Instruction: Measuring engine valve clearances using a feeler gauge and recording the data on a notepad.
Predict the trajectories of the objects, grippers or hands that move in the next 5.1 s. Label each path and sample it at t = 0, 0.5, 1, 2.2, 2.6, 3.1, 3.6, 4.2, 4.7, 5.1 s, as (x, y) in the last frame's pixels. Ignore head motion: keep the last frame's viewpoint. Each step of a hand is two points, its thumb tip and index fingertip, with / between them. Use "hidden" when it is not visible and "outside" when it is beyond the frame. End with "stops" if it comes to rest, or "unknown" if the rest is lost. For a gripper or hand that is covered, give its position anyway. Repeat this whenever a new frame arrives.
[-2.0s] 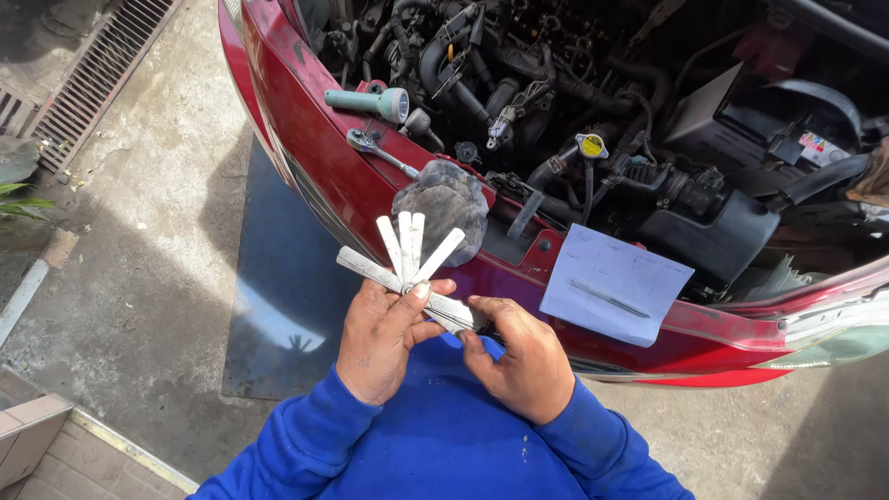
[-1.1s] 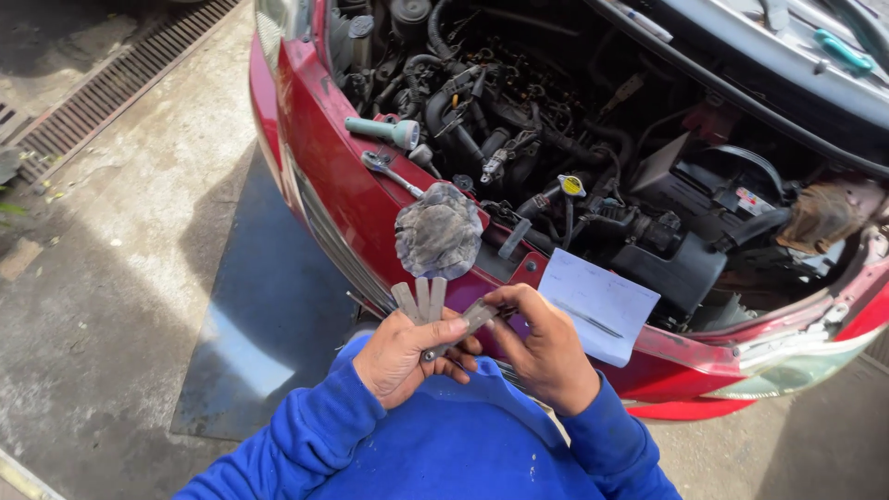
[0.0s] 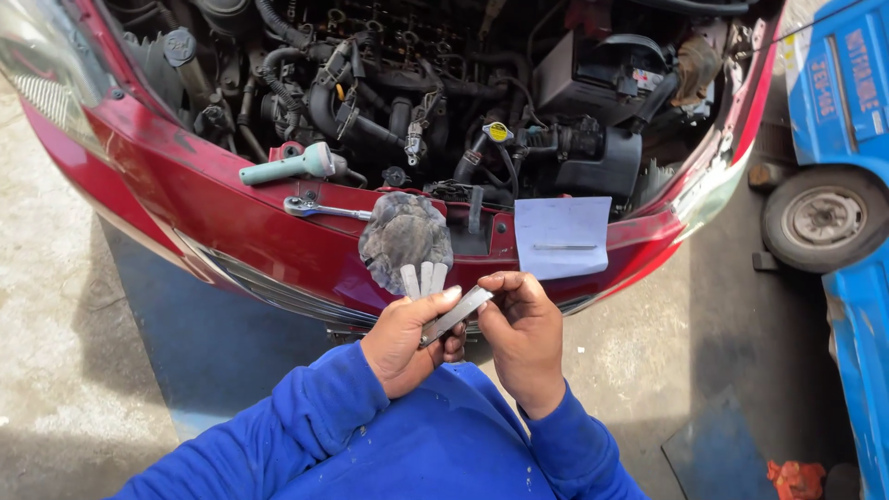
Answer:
metal feeler gauge set: (442, 306) (446, 288) (545, 290) (512, 287) (508, 284) (521, 290) (509, 296) (528, 333) (541, 361) (543, 349)
left hand: (458, 290)/(469, 311) (474, 275)/(466, 285) (568, 285)/(561, 276) (527, 261)/(521, 258) (530, 265)/(514, 255) (524, 277)/(546, 297) (519, 294)/(513, 301) (542, 323)/(525, 329) (553, 339)/(540, 351) (505, 310)/(549, 333)
right hand: (486, 304)/(483, 285) (497, 294)/(495, 283) (578, 269)/(572, 253) (522, 318)/(546, 258) (550, 282)/(545, 294) (557, 273)/(550, 279) (538, 287)/(530, 289) (551, 308)/(539, 308) (550, 306)/(549, 319) (573, 306)/(561, 305)

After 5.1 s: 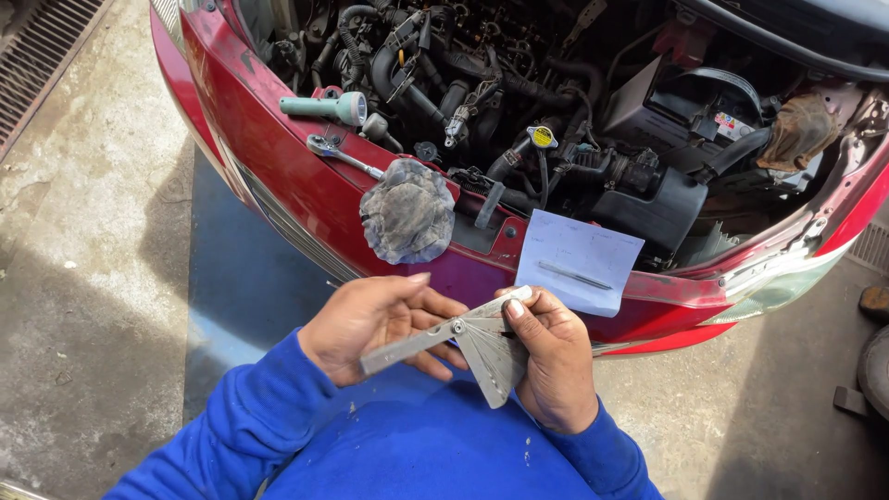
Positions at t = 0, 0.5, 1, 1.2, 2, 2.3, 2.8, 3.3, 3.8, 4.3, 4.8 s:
metal feeler gauge set: (464, 336) (459, 314) (441, 302) (443, 309) (510, 332) (478, 272) (426, 132) (468, 17) (479, 22) (470, 21) (470, 22)
left hand: (429, 275)/(472, 319) (467, 320)/(452, 327) (448, 308)/(444, 306) (453, 319)/(451, 319) (524, 336)/(529, 316) (492, 277)/(493, 257) (438, 127)/(432, 98) outside (253, 12)/outside (256, 7)/outside (256, 5)/outside
right hand: (511, 302)/(502, 299) (504, 292)/(502, 294) (486, 301)/(464, 303) (494, 296)/(498, 318) (539, 273)/(545, 276) (505, 295)/(496, 259) (448, 151)/(434, 116) (473, 24)/outside (480, 17)/(478, 8) (477, 16)/(472, 9) (477, 18)/(471, 11)

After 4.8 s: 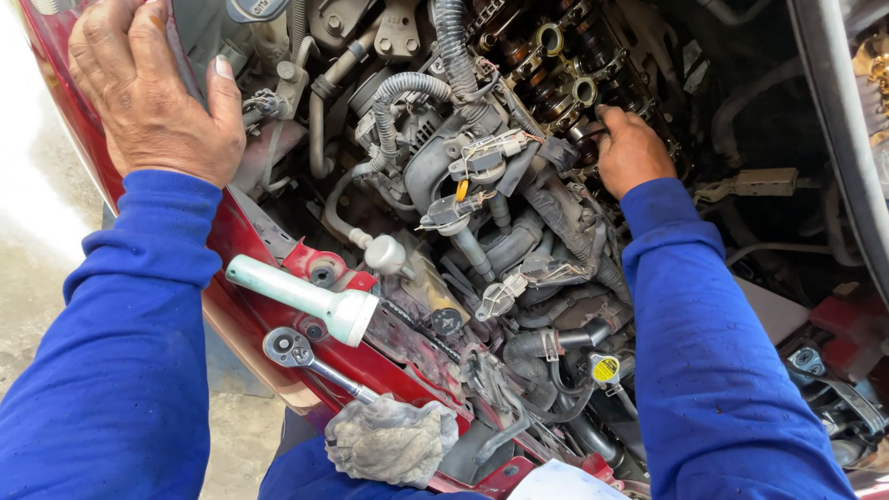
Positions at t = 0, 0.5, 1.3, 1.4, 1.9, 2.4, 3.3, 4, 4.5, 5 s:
metal feeler gauge set: (590, 129) (589, 128) (585, 111) (584, 111) (590, 110) (590, 113) (461, 457) (451, 452) (385, 446) (396, 450)
clear ballpoint pen: outside outside outside outside outside outside outside outside outside (552, 492)
left hand: (227, 74)/(163, 9) (225, 69)/(152, 9) (222, 64)/(149, 3) (224, 65)/(149, 5) (221, 65)/outside (220, 64)/(144, 4) (166, 75)/(80, 6) outside outside outside
right hand: (604, 135)/(600, 108) (601, 136)/(600, 109) (604, 125)/(612, 120) (603, 125)/(613, 118) (602, 128)/(612, 117) (604, 127)/(609, 125) (475, 464)/(482, 428) (435, 460)/(433, 465) (386, 479)/(384, 446) outside

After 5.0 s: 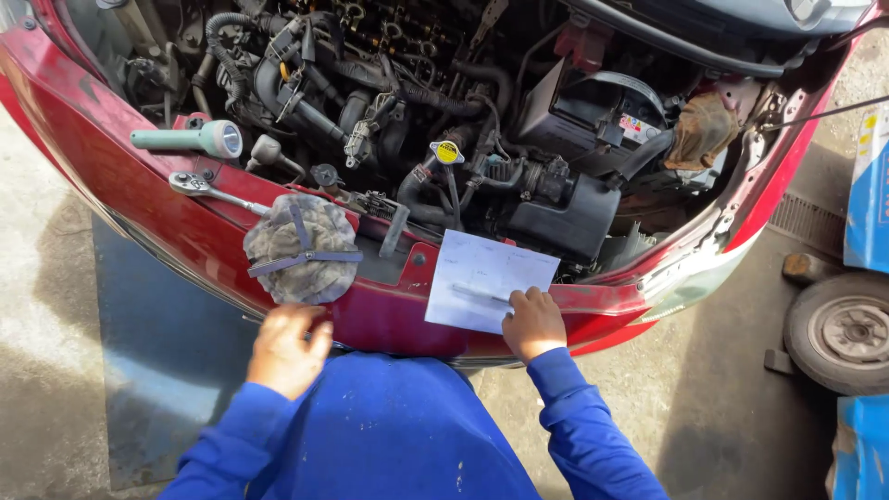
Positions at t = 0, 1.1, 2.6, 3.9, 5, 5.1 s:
clear ballpoint pen: (488, 296) (541, 305) (514, 311) (517, 309) (488, 295) (488, 293)
left hand: (328, 325)/(322, 312) (438, 325)/(448, 313) (464, 347)/(462, 301) (461, 347)/(461, 301) (241, 488)/(223, 481) outside
right hand: (510, 319)/(517, 310) (511, 296)/(516, 291) (485, 300)/(487, 297) (489, 299)/(490, 296) (525, 309)/(518, 306) (528, 310)/(520, 306)

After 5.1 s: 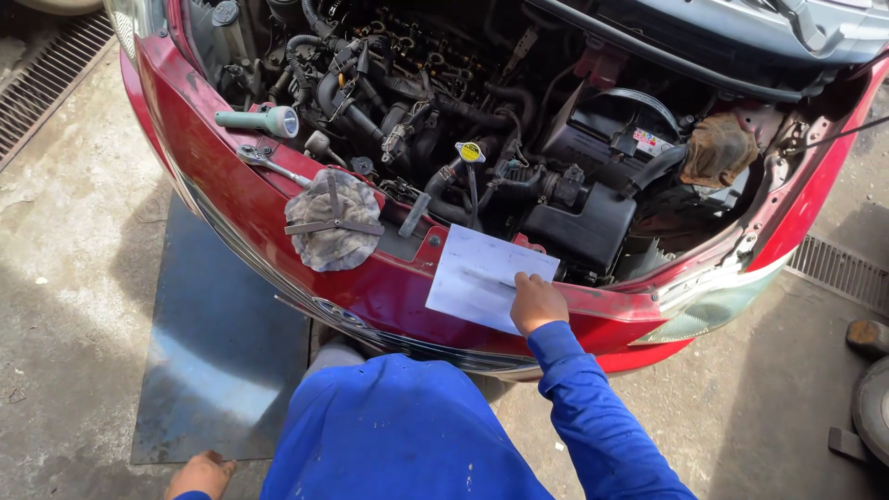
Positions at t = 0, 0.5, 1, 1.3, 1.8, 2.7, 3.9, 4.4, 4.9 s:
left hand: (238, 458)/(222, 461) (225, 388)/(221, 383) (165, 426)/(158, 431) (188, 387)/(186, 389) (242, 380)/(231, 387) (242, 342)/(234, 345) unknown
right hand: (528, 297)/(522, 294) (503, 296)/(506, 272) outside outside (517, 454)/(507, 462) (465, 430)/(466, 431) (479, 436)/(473, 432) (494, 404)/(495, 415) (478, 391)/(485, 418)

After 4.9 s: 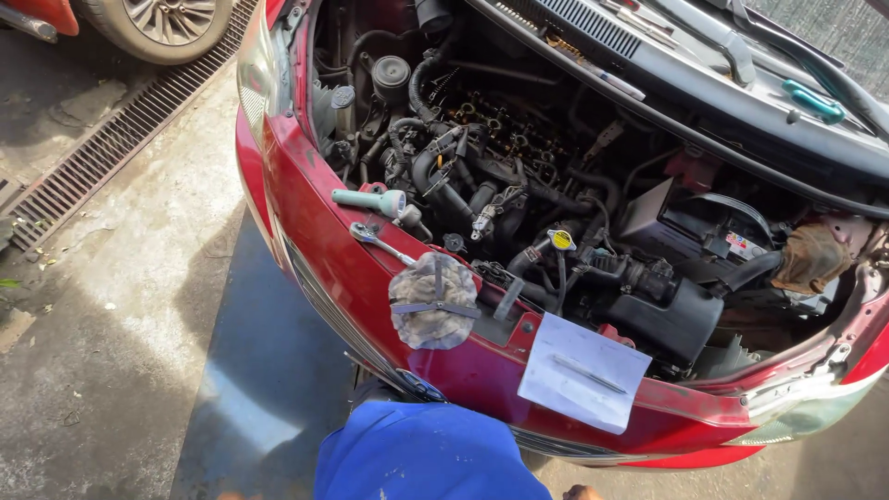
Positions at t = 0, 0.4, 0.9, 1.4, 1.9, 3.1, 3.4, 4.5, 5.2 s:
right hand: (548, 467)/(554, 497) (525, 464)/(518, 453) (504, 496)/(492, 494) (481, 454)/(482, 460) outside (540, 475)/(530, 476) (533, 468)/(525, 475) (537, 487)/(534, 493) (558, 465)/(560, 466)

